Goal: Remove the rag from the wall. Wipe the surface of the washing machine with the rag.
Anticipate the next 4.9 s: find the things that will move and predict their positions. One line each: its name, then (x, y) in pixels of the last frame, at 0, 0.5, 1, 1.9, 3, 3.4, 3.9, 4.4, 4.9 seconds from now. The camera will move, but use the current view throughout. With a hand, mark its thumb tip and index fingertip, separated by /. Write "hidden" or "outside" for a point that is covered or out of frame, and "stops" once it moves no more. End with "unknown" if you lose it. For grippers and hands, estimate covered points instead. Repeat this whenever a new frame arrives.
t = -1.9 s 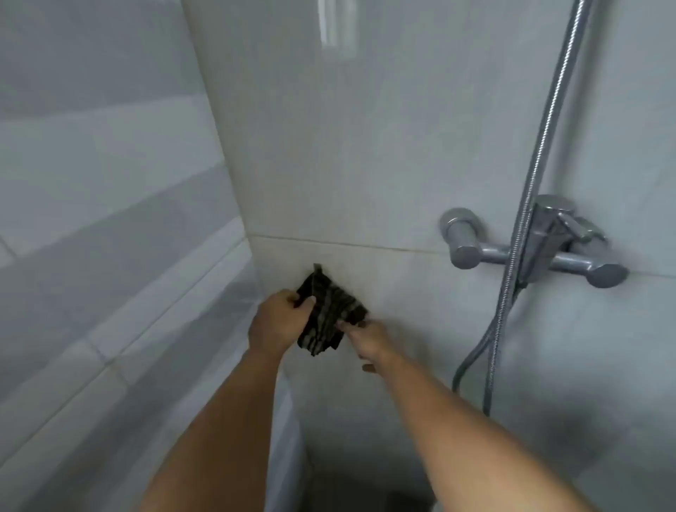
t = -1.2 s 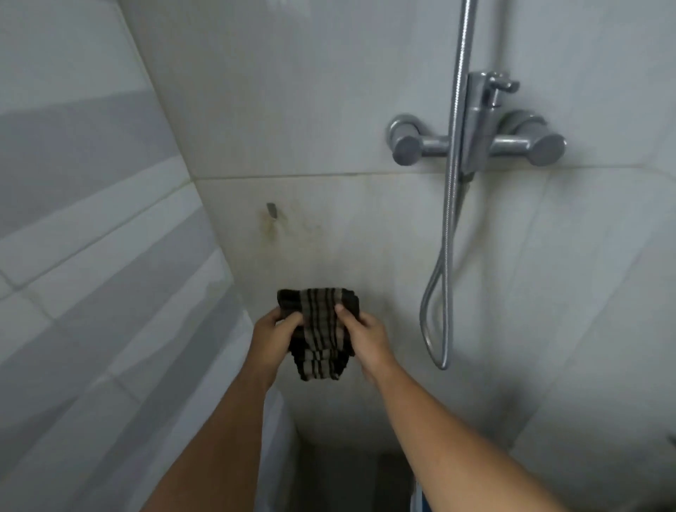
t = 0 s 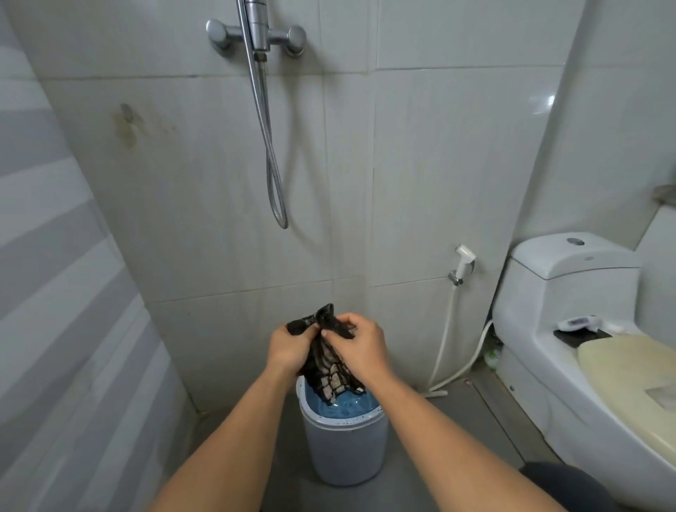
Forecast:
dark striped rag: (326, 356) (329, 344) (338, 351) (338, 383) (308, 331) (305, 330) (316, 335) (311, 348) (306, 341)
left hand: (321, 325)/(321, 329) (321, 320)/(316, 313) (332, 319)/(331, 330) (295, 387)/(284, 392) (298, 392)/(300, 385) (298, 392)/(299, 387) (299, 394)/(298, 388) (299, 395)/(300, 389) (299, 392)/(303, 380)
right hand: (323, 331)/(329, 328) (344, 334)/(345, 319) (339, 376)/(339, 342) (333, 384)/(333, 385) (311, 339)/(311, 330) (310, 336)/(306, 329) (327, 351)/(319, 337) (327, 365)/(316, 349) (320, 354)/(309, 340)

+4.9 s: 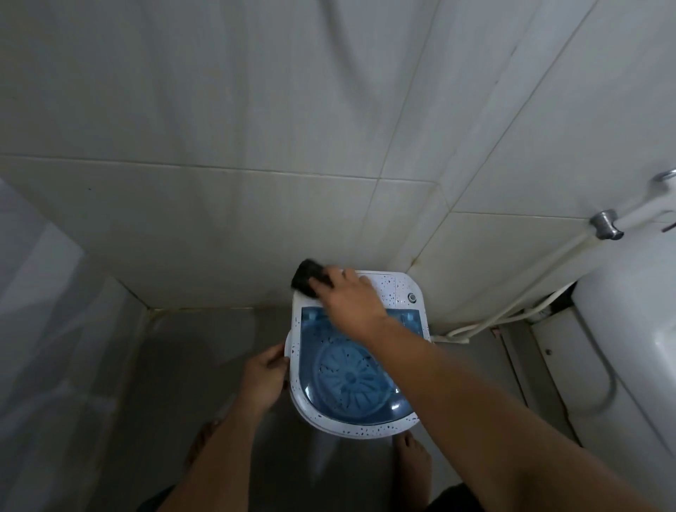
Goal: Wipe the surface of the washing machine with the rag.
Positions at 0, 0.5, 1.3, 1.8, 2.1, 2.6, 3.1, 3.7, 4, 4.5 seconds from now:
dark striped rag: (311, 279) (325, 261) (324, 264) (370, 267) (412, 269) (411, 279) (421, 284) (386, 304) (386, 305) (435, 341)
right hand: (331, 304)/(316, 278) (343, 281)/(331, 255) (343, 293)/(330, 265) (386, 280)/(375, 261) (428, 288)/(413, 265) (424, 301)/(415, 278) (426, 305)/(422, 285) (403, 322)/(390, 300) (402, 334)/(386, 307) (436, 366)/(432, 338)

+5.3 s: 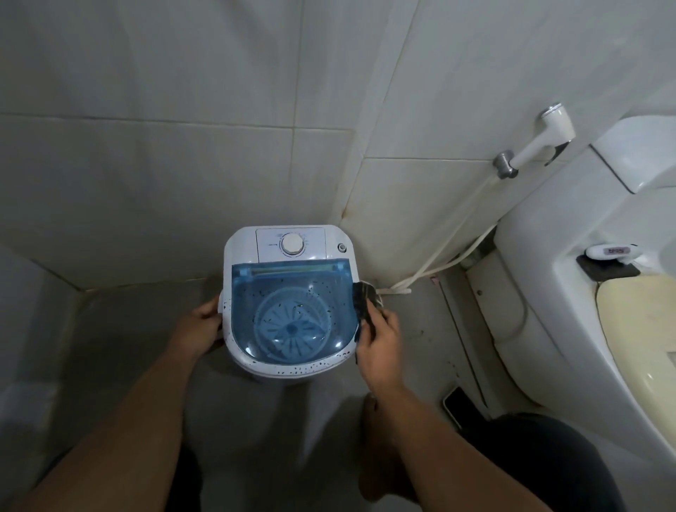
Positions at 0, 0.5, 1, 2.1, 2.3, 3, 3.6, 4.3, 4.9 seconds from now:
dark striped rag: (367, 304) (365, 332) (347, 360) (269, 368) (248, 369) (214, 290) (197, 325) (238, 226) (241, 226)
left hand: (223, 319)/(229, 296) (223, 320)/(226, 298) (228, 321)/(232, 298) (222, 320)/(233, 298) (195, 284)/(226, 300) (140, 277)/(201, 298) (139, 281)/(192, 300) (213, 317)/(222, 308) (218, 318)/(220, 309)
right hand: (363, 323)/(365, 298) (365, 333)/(370, 306) (339, 391)/(344, 358) (293, 401)/(265, 377) (276, 393)/(247, 377) (246, 310)/(218, 292) (228, 321)/(200, 321) (259, 242)/(243, 222) (262, 259)/(243, 227)

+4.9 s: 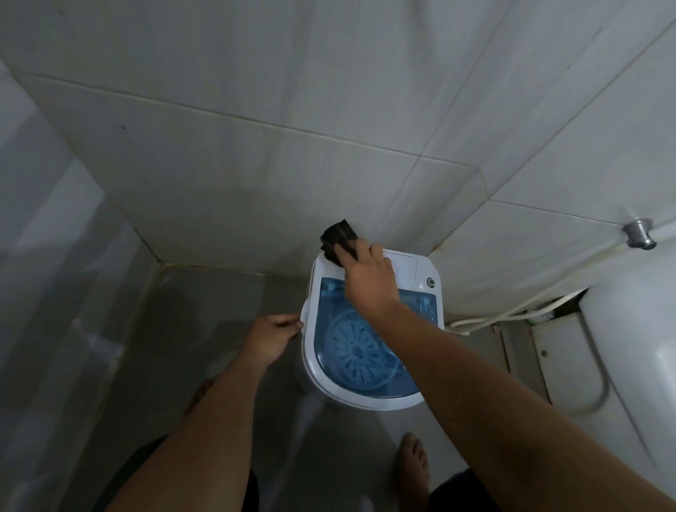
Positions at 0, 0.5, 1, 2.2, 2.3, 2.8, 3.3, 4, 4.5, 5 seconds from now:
dark striped rag: (340, 242) (340, 248) (351, 310) (432, 314) (398, 347) (398, 371) (413, 384) (328, 337) (283, 359) (287, 337)
left hand: (300, 328)/(301, 318) (301, 327)/(301, 319) (300, 327)/(301, 320) (300, 327)/(301, 320) (300, 326)/(301, 320) (301, 327)/(301, 320) (303, 329)/(304, 322) (285, 314)/(309, 327) (238, 280)/(277, 306) (234, 278)/(273, 307)
right hand: (353, 278)/(341, 243) (358, 280)/(344, 251) (384, 336)/(365, 311) (442, 348)/(435, 319) (413, 389)/(401, 356) (404, 414)/(397, 377) (414, 428)/(414, 390) (354, 354)/(335, 329) (310, 372)/(283, 362) (298, 329)/(298, 314)

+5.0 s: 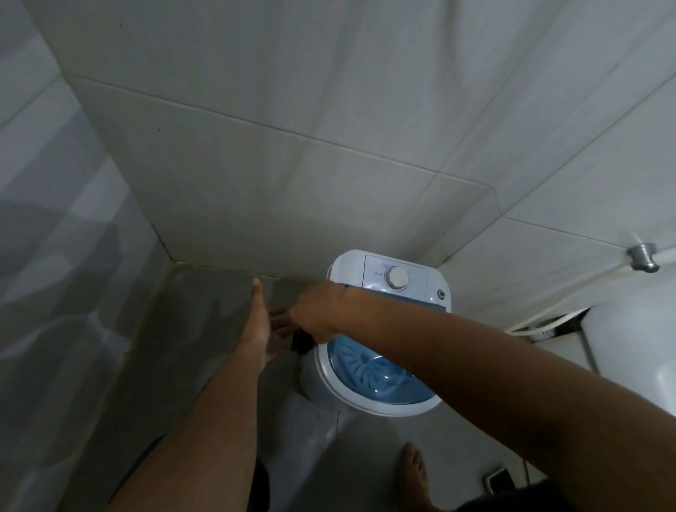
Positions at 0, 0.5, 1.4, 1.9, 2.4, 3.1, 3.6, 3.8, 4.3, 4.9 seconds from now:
dark striped rag: (303, 338) (314, 266) (313, 313) (318, 306) (449, 282) (355, 372) (450, 380) (373, 401) (333, 273) (302, 427)
left hand: (257, 278)/(289, 308) (273, 300)/(288, 311) (301, 342)/(318, 335) (304, 350)/(320, 342) (322, 328)/(322, 331) (317, 338)/(313, 338) (320, 348)/(325, 345) (310, 340)/(325, 332) (287, 324)/(308, 322) (281, 336)/(291, 321)
right hand: (315, 331)/(314, 317) (330, 273)/(317, 257) (345, 308)/(314, 303) (346, 321)/(325, 297) (461, 307)/(457, 284) (382, 400)/(364, 371) (442, 416)/(447, 383) (376, 448)/(369, 405) (350, 296)/(340, 268) (330, 441)/(304, 416)

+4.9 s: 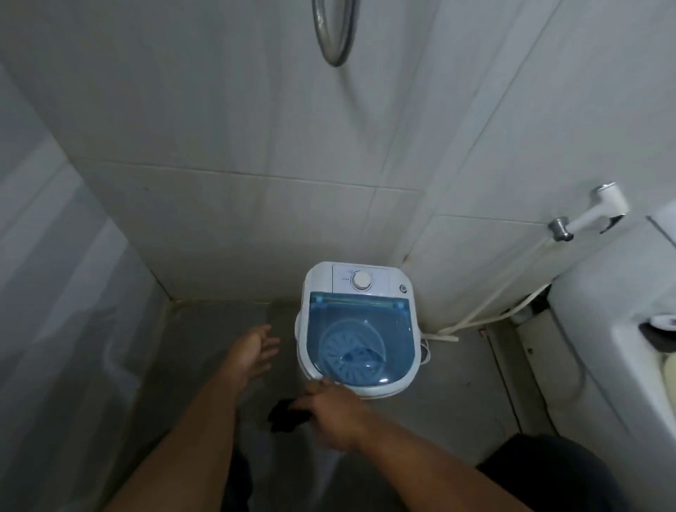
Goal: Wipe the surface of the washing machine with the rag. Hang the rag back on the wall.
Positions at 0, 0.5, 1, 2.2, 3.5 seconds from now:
dark striped rag: (289, 415) (403, 361) (435, 290) outside outside
left hand: (264, 340)/(273, 328) (382, 308)/(379, 315) (435, 230)/(448, 208) unknown
right hand: (315, 424)/(291, 406) (410, 339)/(397, 330) (465, 256)/(478, 161) outside outside

